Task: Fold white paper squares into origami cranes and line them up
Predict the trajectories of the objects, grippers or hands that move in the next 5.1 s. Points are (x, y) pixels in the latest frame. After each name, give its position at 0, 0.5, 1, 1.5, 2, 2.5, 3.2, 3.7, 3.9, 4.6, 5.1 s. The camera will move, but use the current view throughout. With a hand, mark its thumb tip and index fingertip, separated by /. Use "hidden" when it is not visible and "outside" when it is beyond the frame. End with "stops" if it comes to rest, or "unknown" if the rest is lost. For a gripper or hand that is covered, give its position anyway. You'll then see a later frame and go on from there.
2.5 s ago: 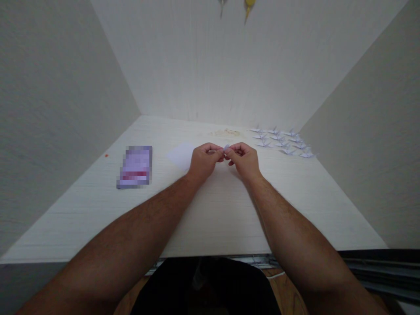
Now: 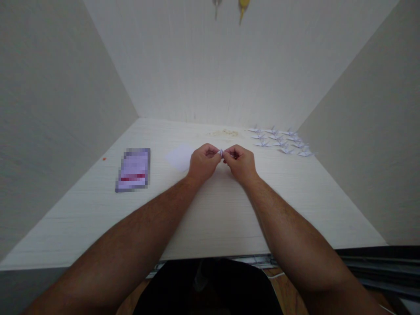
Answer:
left hand: (222, 154)/(219, 154) (220, 151)/(219, 152) (220, 149)/(216, 153) (216, 147)/(215, 153) (219, 147)/(214, 155) (216, 146)/(214, 147) (219, 150)/(216, 153) stops

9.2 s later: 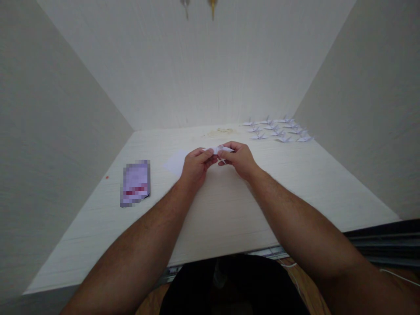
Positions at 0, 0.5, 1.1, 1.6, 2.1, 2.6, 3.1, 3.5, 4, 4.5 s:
left hand: (215, 150)/(211, 153) (215, 149)/(211, 153) (217, 151)/(207, 158) (216, 149)/(208, 157) (214, 149)/(209, 150) (209, 148)/(208, 151) (207, 148)/(210, 150) (207, 149)/(209, 150) (206, 149)/(209, 149) (204, 144)/(208, 148)
right hand: (215, 153)/(219, 150) (218, 151)/(219, 147) (216, 154)/(220, 153) (216, 150)/(221, 151) (218, 151)/(222, 152) (222, 147)/(226, 153) (228, 147)/(232, 155) (228, 144)/(230, 151) (227, 144)/(231, 149) (223, 145)/(227, 152)

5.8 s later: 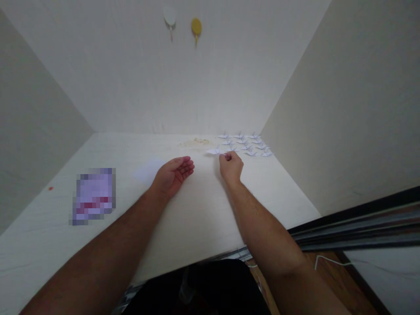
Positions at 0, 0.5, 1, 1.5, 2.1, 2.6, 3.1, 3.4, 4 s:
white paper origami crane: (217, 152) (237, 156) stops
right hand: (222, 155)/(222, 158) (244, 160)/(242, 162) (242, 159)/(241, 162) stops

